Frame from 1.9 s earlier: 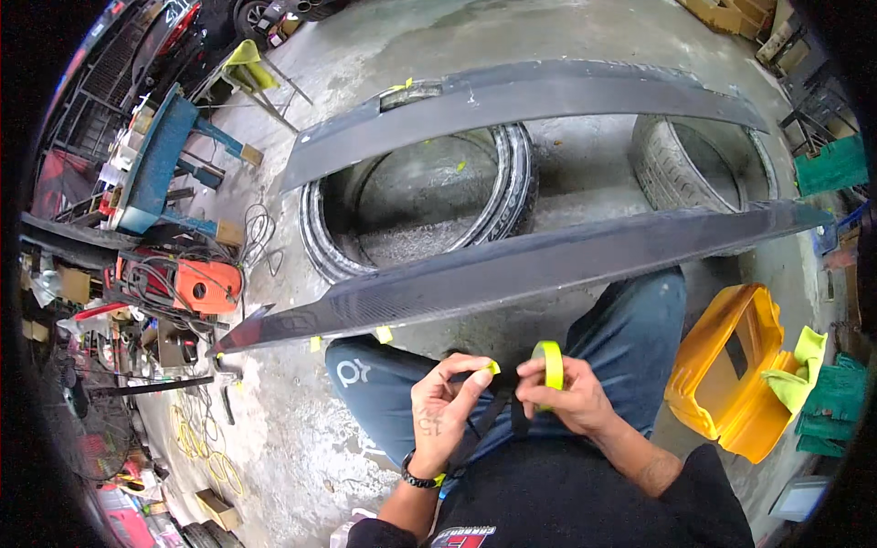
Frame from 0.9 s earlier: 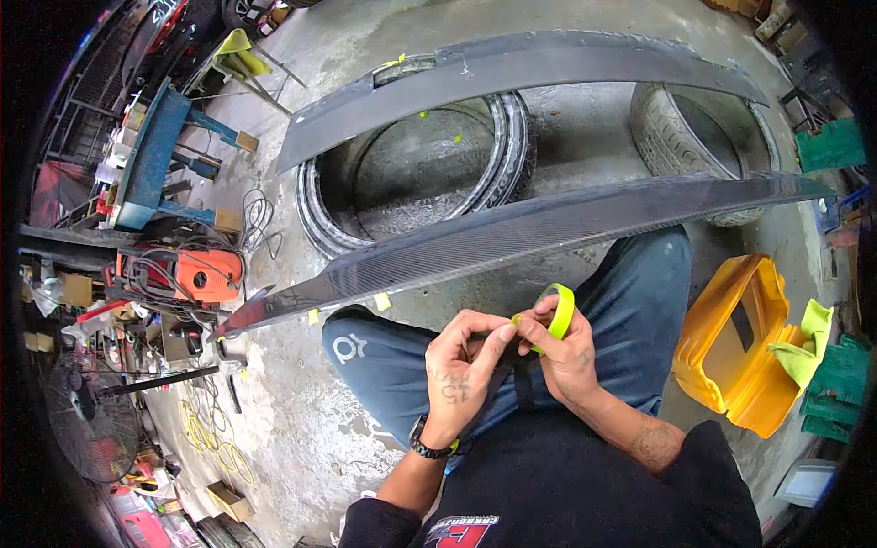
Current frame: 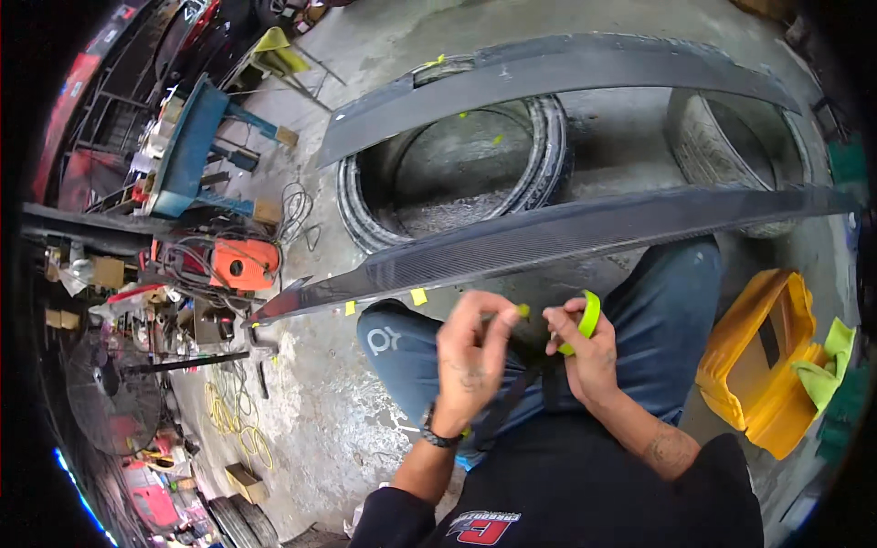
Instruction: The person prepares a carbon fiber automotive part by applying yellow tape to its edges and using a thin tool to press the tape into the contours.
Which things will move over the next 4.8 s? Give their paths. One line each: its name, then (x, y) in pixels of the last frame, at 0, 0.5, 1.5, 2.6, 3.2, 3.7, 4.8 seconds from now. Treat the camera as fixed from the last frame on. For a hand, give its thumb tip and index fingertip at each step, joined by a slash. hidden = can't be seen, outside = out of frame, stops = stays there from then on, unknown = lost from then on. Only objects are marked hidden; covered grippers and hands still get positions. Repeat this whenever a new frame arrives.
roll of yellow tape: (584, 321) (564, 282) (562, 279) (564, 275) (563, 275) (564, 276) (599, 330)
small piece of yellow tape: (522, 311) (535, 263) (542, 261) (537, 262) stops
thin metal tool: hidden (513, 241) (516, 239) (514, 230) (520, 280) (513, 283) hidden
left hand: (513, 312)/(511, 315) (527, 258)/(523, 250) (526, 257)/(525, 246) (532, 255)/(524, 246) (522, 277)/(526, 264) (527, 279)/(527, 264) (543, 367)/(546, 341)
right hand: (555, 317)/(565, 304) (541, 278)/(539, 262) (535, 268)/(530, 259) (537, 272)/(533, 262) (540, 270)/(537, 259) (542, 272)/(539, 260) (580, 356)/(564, 333)

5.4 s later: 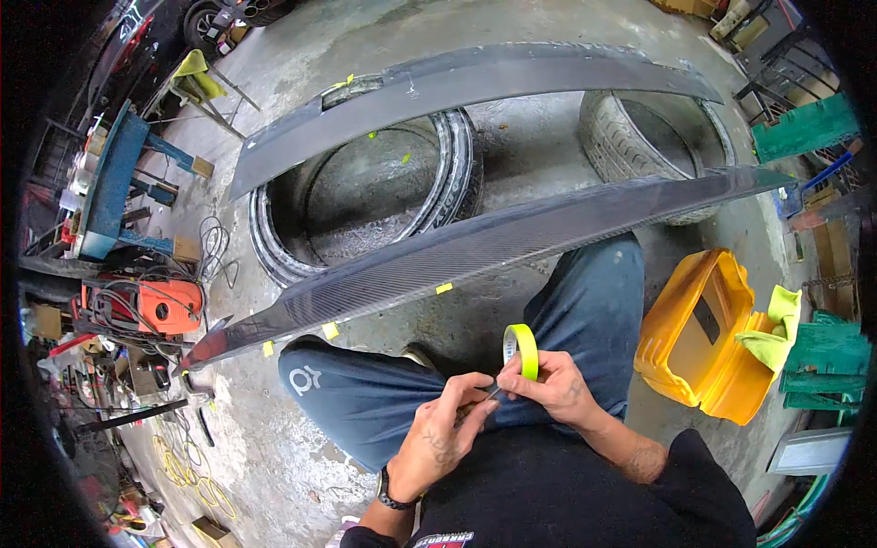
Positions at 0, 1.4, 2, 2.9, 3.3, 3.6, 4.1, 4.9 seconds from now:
roll of yellow tape: (521, 353) (523, 291) (534, 286) stops
thin metal tool: (482, 400) (405, 258) (404, 242) (406, 246) (401, 247) (401, 255) (406, 239) (404, 243)
left hand: (493, 413)/(487, 374) (424, 252)/(428, 244) (430, 243)/(446, 246) (458, 252)/(470, 255) (457, 254)/(469, 258) (460, 259)/(469, 256) (456, 251)/(468, 256) (455, 251)/(468, 261)
right hand: (505, 381)/(499, 376) (525, 280)/(508, 273) (522, 274)/(513, 270) (523, 279)/(514, 276) stops

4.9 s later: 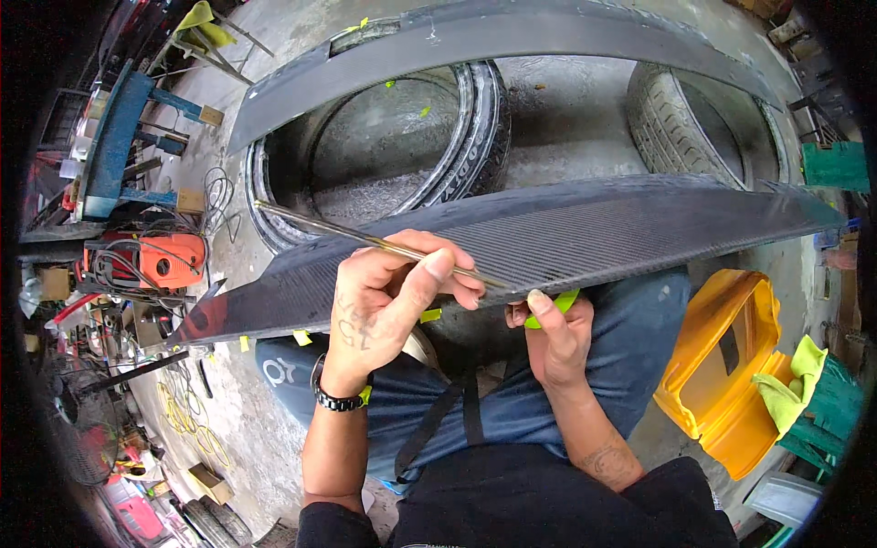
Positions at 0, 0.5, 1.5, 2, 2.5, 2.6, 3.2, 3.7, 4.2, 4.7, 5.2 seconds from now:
roll of yellow tape: (554, 306) (554, 305) (549, 302) (548, 300) (550, 299) (549, 298) (550, 295) (551, 292) (536, 311) (539, 338) (558, 309)
thin metal tool: (380, 242) (374, 268) (381, 255) (439, 172) (567, 167) (590, 183) (648, 315) (530, 411) (412, 424) (381, 395) (365, 206)
long carbon fiber panel: (500, 244) (503, 242) (509, 242) (508, 244) (507, 244) (504, 245) (501, 217) (509, 244) (500, 244) stops
left hand: (446, 260)/(464, 271) (451, 276)/(463, 279) (438, 267)/(455, 263) (483, 222)/(489, 231) (548, 223)/(542, 228) (563, 235)/(552, 236) (564, 339)/(564, 323) (502, 387)/(521, 337) (457, 392)/(468, 372) (422, 387)/(431, 373) (425, 235)/(438, 235)
right hand: (532, 297)/(524, 294) (530, 297)/(523, 292) (527, 291)/(516, 285) (526, 287)/(515, 284) (524, 289)/(516, 286) (524, 289)/(518, 287) (539, 287)/(533, 272) (518, 286)/(513, 280) (511, 307)/(496, 301) (491, 383)/(493, 374) (521, 310)/(517, 295)

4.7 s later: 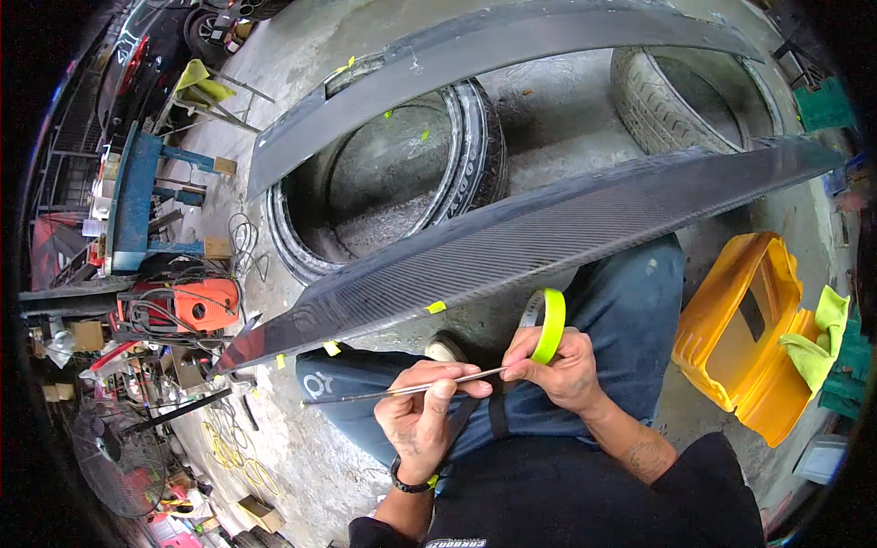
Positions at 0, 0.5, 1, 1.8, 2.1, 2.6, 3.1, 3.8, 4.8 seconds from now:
roll of yellow tape: (544, 326) (559, 298) stops
thin metal tool: (404, 390) (369, 231) (396, 217) (386, 253) (409, 223) (410, 224) (478, 182) (461, 175) (383, 245)
long carbon fiber panel: (491, 245) (491, 245) (512, 240) stops
left hand: (439, 380)/(447, 368) (420, 248)/(434, 246) (450, 249)/(459, 250) (446, 275)/(454, 267) (447, 242)/(459, 251) (447, 242)/(463, 251) (495, 211)/(498, 226) (480, 208)/(480, 220) (458, 269)/(456, 273)
right hand: (505, 372)/(507, 364) (524, 303)/(521, 291) (529, 293)/(516, 293) (529, 292)/(516, 295) (531, 289)/(519, 294) (533, 289)/(520, 293) (535, 286)/(524, 293) (533, 290)/(522, 290) (523, 298)/(512, 300)

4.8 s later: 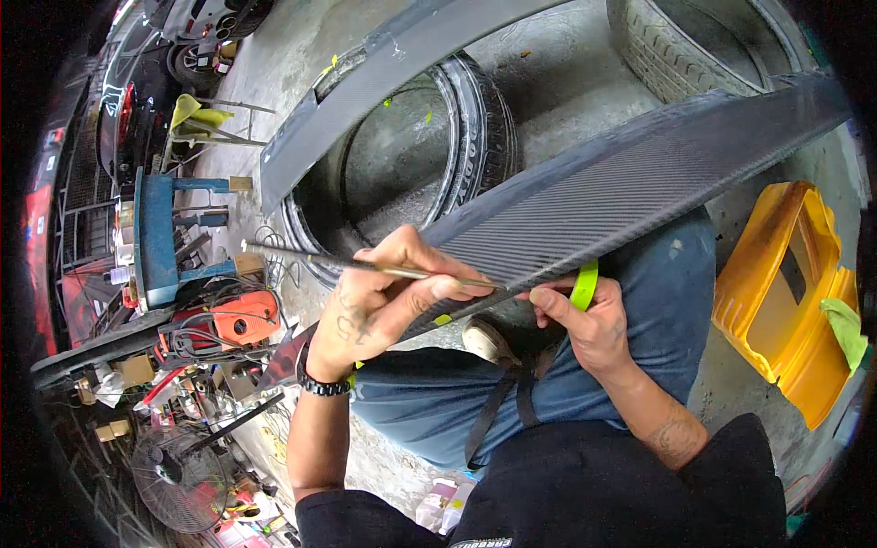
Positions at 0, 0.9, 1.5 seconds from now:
thin metal tool: (373, 266) (471, 403) (470, 397)
left hand: (454, 279)/(455, 281) (502, 347)/(492, 340) (500, 340)/(491, 345)

